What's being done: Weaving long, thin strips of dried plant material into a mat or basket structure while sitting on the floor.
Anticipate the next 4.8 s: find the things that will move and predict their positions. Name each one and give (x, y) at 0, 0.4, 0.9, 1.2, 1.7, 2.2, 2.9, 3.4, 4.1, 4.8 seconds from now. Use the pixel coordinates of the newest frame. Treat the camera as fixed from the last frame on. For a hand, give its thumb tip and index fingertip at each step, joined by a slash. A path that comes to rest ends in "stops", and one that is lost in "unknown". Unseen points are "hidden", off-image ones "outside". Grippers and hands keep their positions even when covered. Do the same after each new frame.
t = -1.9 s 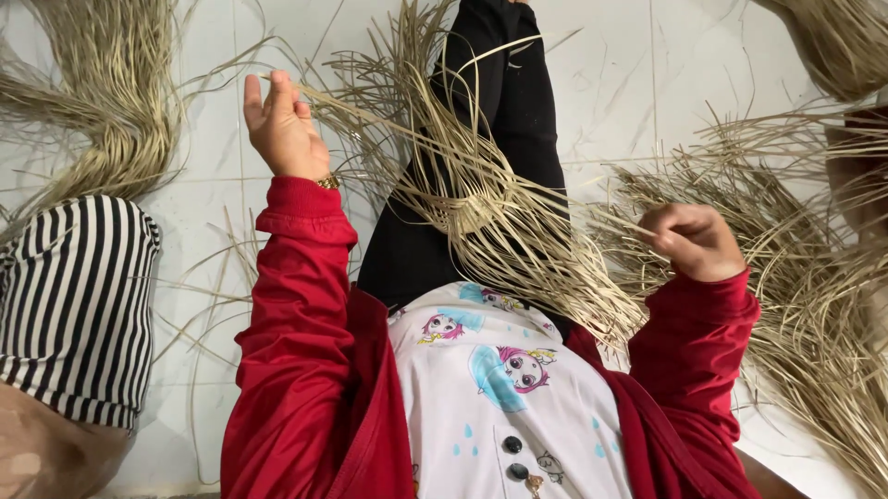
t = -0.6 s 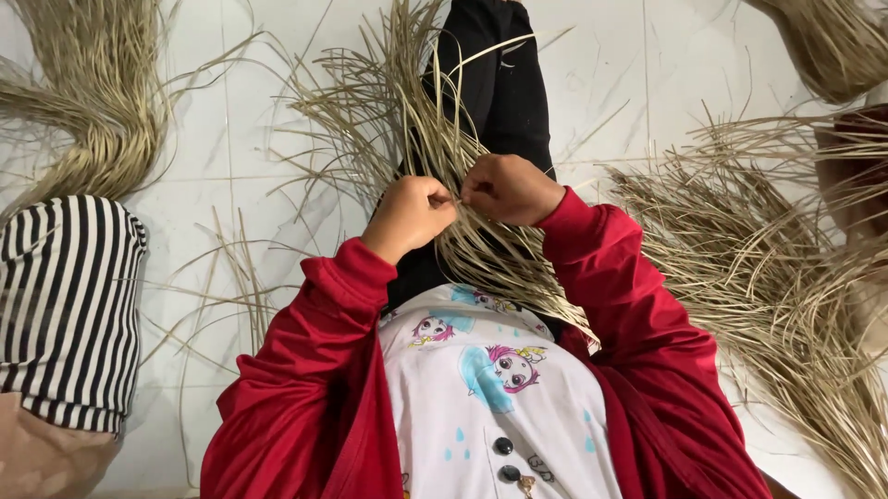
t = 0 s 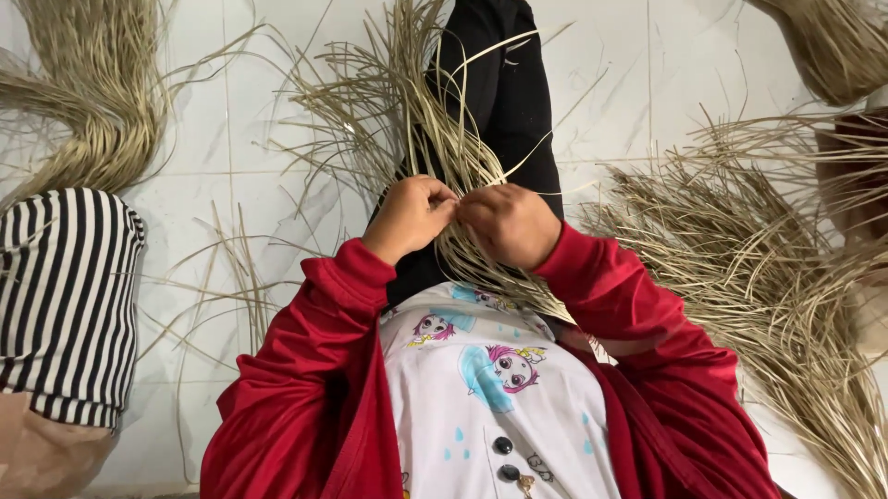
thin dried straw strip: (458, 204) (468, 203) (462, 209) (463, 213) (470, 203) (481, 209) (494, 235) (373, 118) hidden hidden
left hand: (449, 205)/(452, 205) (459, 202)/(459, 201) (455, 209)/(457, 213) (455, 203)/(459, 207) (462, 211)/(467, 205) (469, 215)/(470, 212) (466, 183)/(453, 192) (394, 162)/(382, 172) (364, 149)/(335, 126) (389, 139)/(382, 115)
right hand: (468, 216)/(463, 215) (486, 207)/(489, 206) (474, 214)/(470, 206) (470, 204)/(465, 208) (477, 204)/(469, 197) (471, 201)/(484, 194) (471, 299)/(480, 290) (682, 370)/(684, 365) (660, 177)/(657, 179) (653, 139)/(653, 139)

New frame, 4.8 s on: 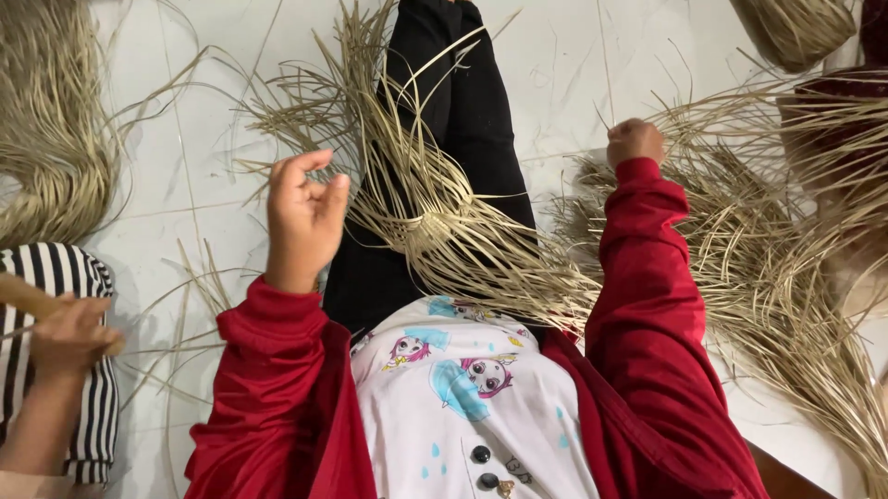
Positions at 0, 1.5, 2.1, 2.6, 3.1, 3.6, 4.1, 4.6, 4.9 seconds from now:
thin dried straw strip: (610, 129) (444, 224) (375, 264) (505, 149) (452, 237) (403, 199) (440, 228) outside (255, 294)
left hand: (337, 173)/(328, 151) (438, 218)/(439, 224) (132, 161)/(139, 158) (192, 158)/(188, 152) (390, 253)/(402, 225) (314, 215)/(301, 229) (426, 245)/(412, 254) outside (276, 296)/(280, 306)
right hand: (613, 132)/(613, 132) (446, 226)/(448, 219) (556, 236)/(547, 238) (524, 169)/(522, 174) (434, 243)/(427, 241) (496, 188)/(494, 185) (464, 210)/(464, 210) (640, 152)/(633, 149) (679, 196)/(669, 195)

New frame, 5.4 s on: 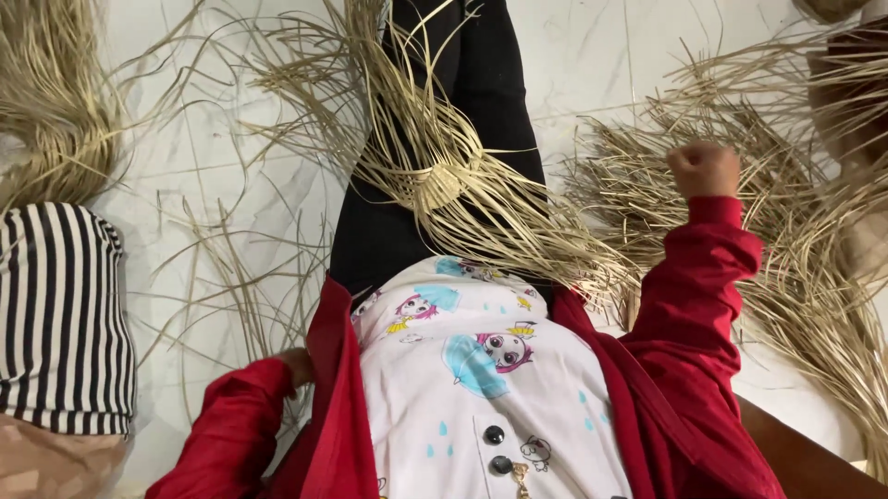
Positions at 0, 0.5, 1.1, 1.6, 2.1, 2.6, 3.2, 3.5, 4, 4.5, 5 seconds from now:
thin dried straw strip: hidden hidden (586, 129) (609, 123) (457, 176) (469, 159) (438, 134) (305, 67) (478, 92) (471, 68) (463, 43)
left hand: (313, 326)/(307, 329) (376, 275)/(361, 298) (380, 271)/(365, 292) (398, 218)/(384, 239) (448, 169)/(451, 202) (455, 174)/(448, 208) (328, 259)/(314, 290) (400, 100)/(383, 96) (457, 127)/(419, 168) unknown
right hand: (676, 153)/(675, 164) (621, 141)/(612, 141) (594, 137)/(595, 142) (598, 117)/(598, 113) (456, 176)/(457, 164) (462, 141)/(463, 142) (586, 41)/(581, 42) (498, 100)/(487, 97) (510, 63)/(502, 65) (592, 59)/(585, 59) (462, 97)/(449, 89)

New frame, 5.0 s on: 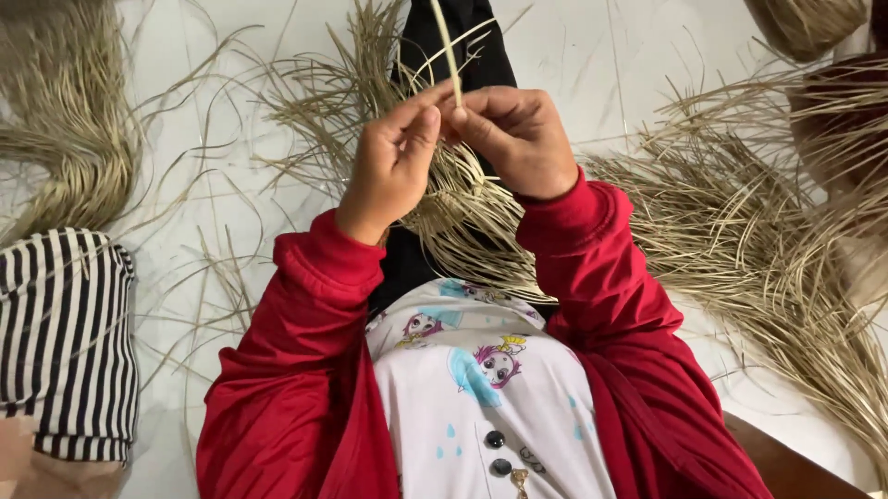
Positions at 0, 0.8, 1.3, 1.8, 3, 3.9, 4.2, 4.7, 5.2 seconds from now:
partly woven straw piece with long loose ends: (441, 211) (441, 211) (441, 211) (440, 204) (441, 208) (444, 207) (446, 202) (458, 193) (459, 197)
thin dried straw strip: (454, 76) (393, 165) (574, 164) (509, 186) (440, 199) (437, 214) (441, 217) (449, 211) (442, 226)
left hand: (442, 124)/(460, 95) (194, 112)/(196, 100) (275, 89)/(279, 75) (442, 182)/(432, 181) (429, 199)/(432, 200) (435, 212)/(432, 220) (437, 216)/(431, 220) (440, 204)/(424, 230) (434, 209)/(412, 233)
right hand: (454, 124)/(442, 118) (572, 221)/(570, 219) (828, 58)/(797, 65) (457, 182)/(459, 181) (453, 202)/(452, 196) (445, 183)/(438, 150) (446, 228)/(458, 218) (453, 225)/(460, 227) (453, 250)/(440, 231)

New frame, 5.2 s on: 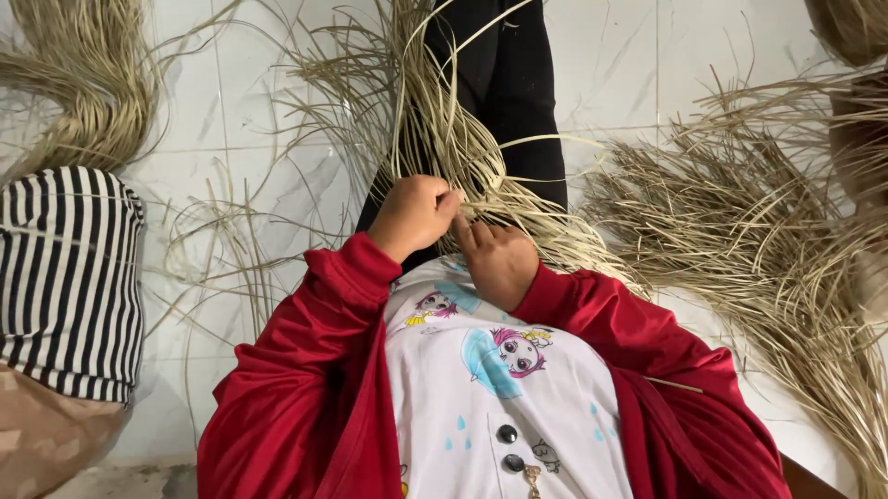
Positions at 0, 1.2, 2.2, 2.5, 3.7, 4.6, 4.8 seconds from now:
partly woven straw piece with long loose ends: (481, 183) (481, 176) (482, 176) (482, 171) (495, 160) stops
left hand: (455, 193)/(429, 215) (472, 204)/(448, 215) (472, 203)/(444, 219) (472, 202)/(456, 201) (399, 185)/(460, 194) (437, 179)/(435, 174) (488, 194)/(460, 178)
right hand: (469, 237)/(458, 216) (476, 207)/(485, 212) (473, 226)/(480, 234) (463, 238)/(467, 225) (482, 212)/(495, 199) (477, 222)/(491, 211) (477, 225)/(491, 213)

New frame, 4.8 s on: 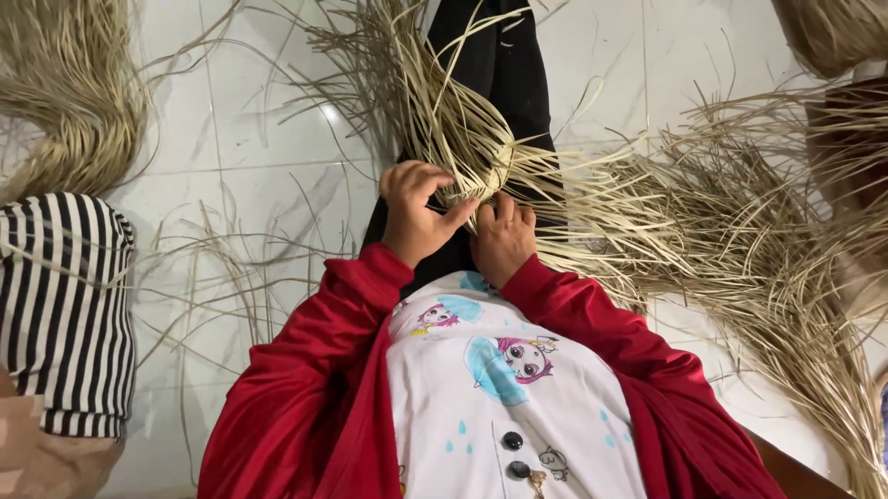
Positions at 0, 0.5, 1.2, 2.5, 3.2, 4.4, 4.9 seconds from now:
partly woven straw piece with long loose ends: (490, 172) (496, 174) (497, 171) (517, 174) (507, 167) (511, 168) (514, 165)
left hand: (482, 202)/(455, 186) (477, 185)/(459, 213) (491, 192)/(480, 199) (511, 200)/(486, 203) (502, 198)/(494, 181) (508, 196)/(494, 193) (514, 194)/(496, 192)
right hand: (472, 232)/(486, 220) (450, 244)/(492, 215) (444, 262)/(483, 214) (572, 264)/(572, 256) (502, 195)/(500, 192) (385, 296)/(384, 290) (376, 298)/(372, 289)

